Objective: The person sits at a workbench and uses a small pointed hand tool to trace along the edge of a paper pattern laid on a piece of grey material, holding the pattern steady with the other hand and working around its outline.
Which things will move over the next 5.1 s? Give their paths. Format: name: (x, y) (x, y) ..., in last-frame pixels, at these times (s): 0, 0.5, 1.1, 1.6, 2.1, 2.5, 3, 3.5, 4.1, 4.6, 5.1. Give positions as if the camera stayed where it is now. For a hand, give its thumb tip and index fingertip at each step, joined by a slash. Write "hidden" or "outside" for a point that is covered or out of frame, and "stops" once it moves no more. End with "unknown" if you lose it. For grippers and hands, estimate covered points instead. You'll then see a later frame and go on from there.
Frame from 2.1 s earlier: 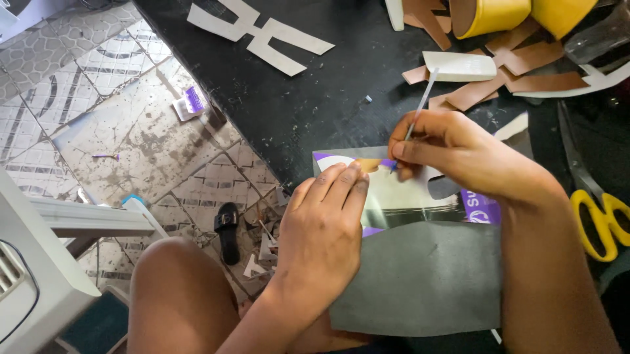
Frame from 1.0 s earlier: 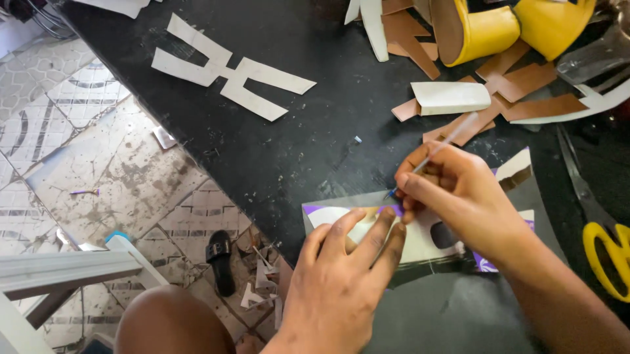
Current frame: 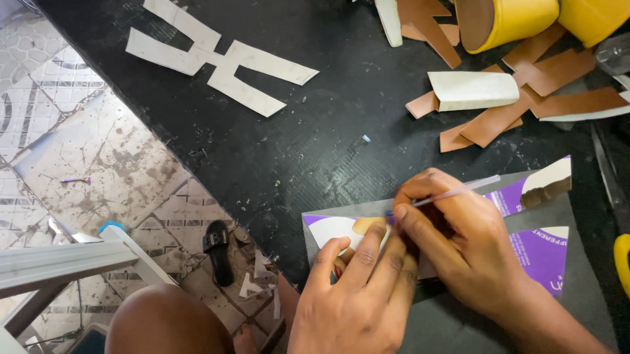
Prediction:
thin translucent pen with blue tip: (443, 196) (454, 192) (458, 196) (478, 185) (483, 188) (483, 187) (502, 170) (535, 159) (531, 155) (526, 146) outside
left hand: (405, 289)/(405, 252) (405, 288)/(408, 244) (407, 288)/(410, 243) (404, 287)/(411, 237) (402, 282)/(412, 235) (401, 280)/(411, 231) (403, 286)/(413, 243) (417, 275)/(424, 273) (419, 278)/(471, 260) (418, 279)/(469, 253) (427, 275)/(464, 240)
right hand: (402, 211)/(404, 208) (416, 206)/(416, 206) (421, 205)/(421, 207) (447, 197)/(442, 202) (457, 193)/(450, 199) (460, 191)/(450, 198) (477, 184)/(464, 194) (500, 167)/(497, 169) (502, 159)/(506, 159) (521, 142)/(511, 149) (591, 196)/(577, 185)

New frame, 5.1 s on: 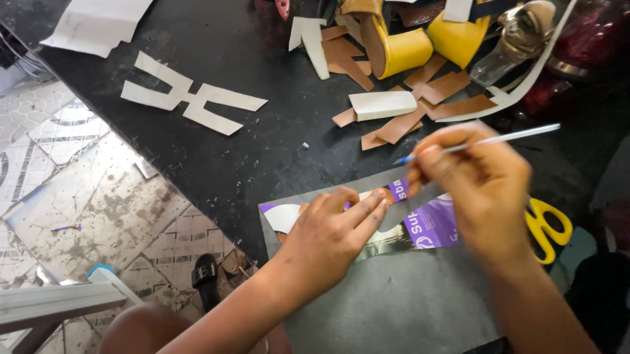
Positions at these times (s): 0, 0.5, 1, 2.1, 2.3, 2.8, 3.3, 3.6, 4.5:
thin translucent pen with blue tip: (476, 145) (411, 154) (398, 160) (407, 156) (391, 162) (415, 151) (428, 144) stops
left hand: (361, 230)/(382, 199) (361, 226)/(379, 193) (364, 222)/(376, 195) (363, 221)/(377, 195) (363, 221)/(376, 195) (360, 222)/(375, 197) (358, 224)/(376, 214) (358, 224)/(375, 212) (375, 218)/(393, 201)
right hand: (434, 146)/(429, 142) (387, 166)/(386, 170) (378, 173)/(378, 173) (388, 162)/(395, 162) (379, 168)/(385, 167) (395, 163)/(400, 160) (405, 153)/(411, 155) (407, 152)/(413, 153) (410, 148)/(419, 152)

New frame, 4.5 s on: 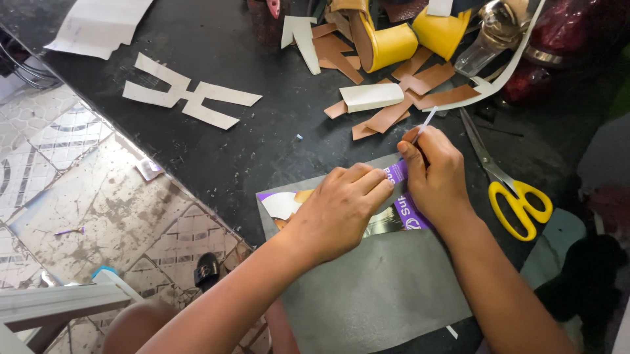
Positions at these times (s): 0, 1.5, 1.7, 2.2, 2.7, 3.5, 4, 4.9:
left hand: (368, 209)/(385, 192) (390, 215)/(392, 187) (395, 220)/(395, 184) (395, 222)/(396, 184) (398, 215)/(391, 195) (396, 208)/(396, 192) (408, 217)/(400, 195) (431, 209)/(392, 203)

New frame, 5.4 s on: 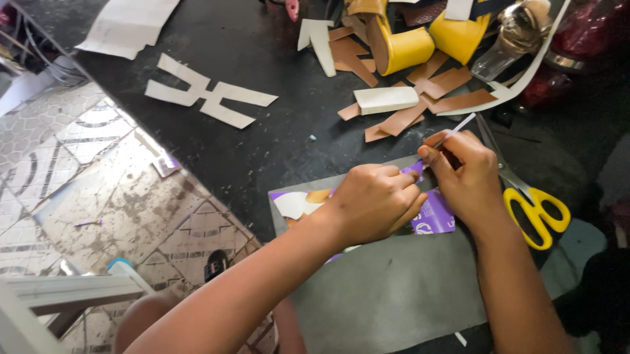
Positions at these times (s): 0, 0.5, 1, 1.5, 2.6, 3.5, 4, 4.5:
left hand: (422, 205)/(401, 204) (410, 206)/(403, 197) (397, 205)/(396, 196) (393, 207)/(387, 199) (393, 212)/(385, 204) (398, 199)/(402, 189) (399, 197)/(405, 187) (419, 211)/(417, 178)
right hand: (422, 150)/(428, 146) (421, 152)/(426, 148) (419, 154)/(424, 149) (417, 155)/(422, 150) (414, 155)/(420, 150) (417, 148)/(421, 148) (421, 147)/(424, 147) (429, 140)/(433, 142)

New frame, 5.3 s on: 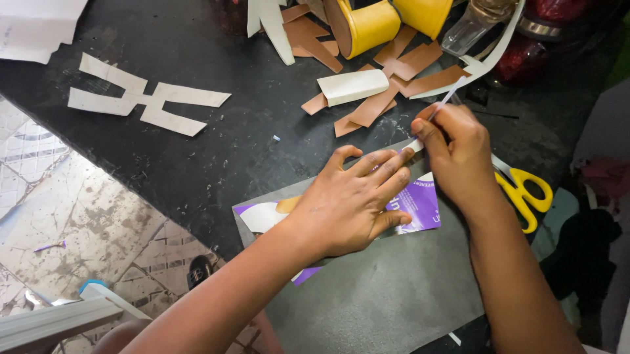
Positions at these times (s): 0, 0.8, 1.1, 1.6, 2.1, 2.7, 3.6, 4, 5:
thin translucent pen with blue tip: (436, 108) (443, 107) (446, 105) (447, 106) (454, 109) (454, 109) (459, 111) (456, 111) (540, 103)
right hand: (415, 123)/(419, 126) (422, 119)/(425, 122) (425, 116)/(429, 121) (427, 114)/(431, 118) (435, 114)/(435, 123) (434, 116)/(435, 123) (434, 119)/(436, 123) (432, 124)/(436, 128) (485, 99)/(483, 107)

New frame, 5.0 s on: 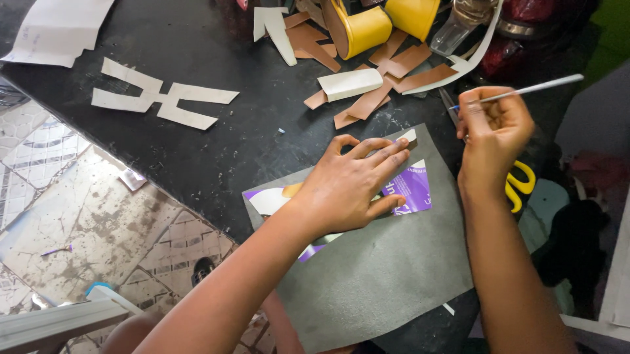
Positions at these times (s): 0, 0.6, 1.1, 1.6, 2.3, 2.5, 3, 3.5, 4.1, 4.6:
thin translucent pen with blue tip: (515, 92) (463, 127) (449, 125) (447, 126) (438, 132) (498, 114) (499, 127) (524, 142) (504, 122) (450, 121)
left hand: (402, 199)/(404, 151) (404, 200)/(394, 165) (404, 197)/(394, 163) (404, 198)/(394, 163) (405, 198)/(395, 162) (406, 198)/(397, 159) (405, 200)/(400, 156) (405, 202)/(404, 150) stops
right hand: (467, 91)/(465, 99) (434, 133)/(438, 133) (425, 133)/(432, 131) (422, 134)/(428, 133) (420, 135)/(426, 133) (453, 115)/(458, 118) (596, 118)/(573, 104) (522, 126)/(508, 131) (483, 115)/(472, 114) (425, 127)/(431, 129)

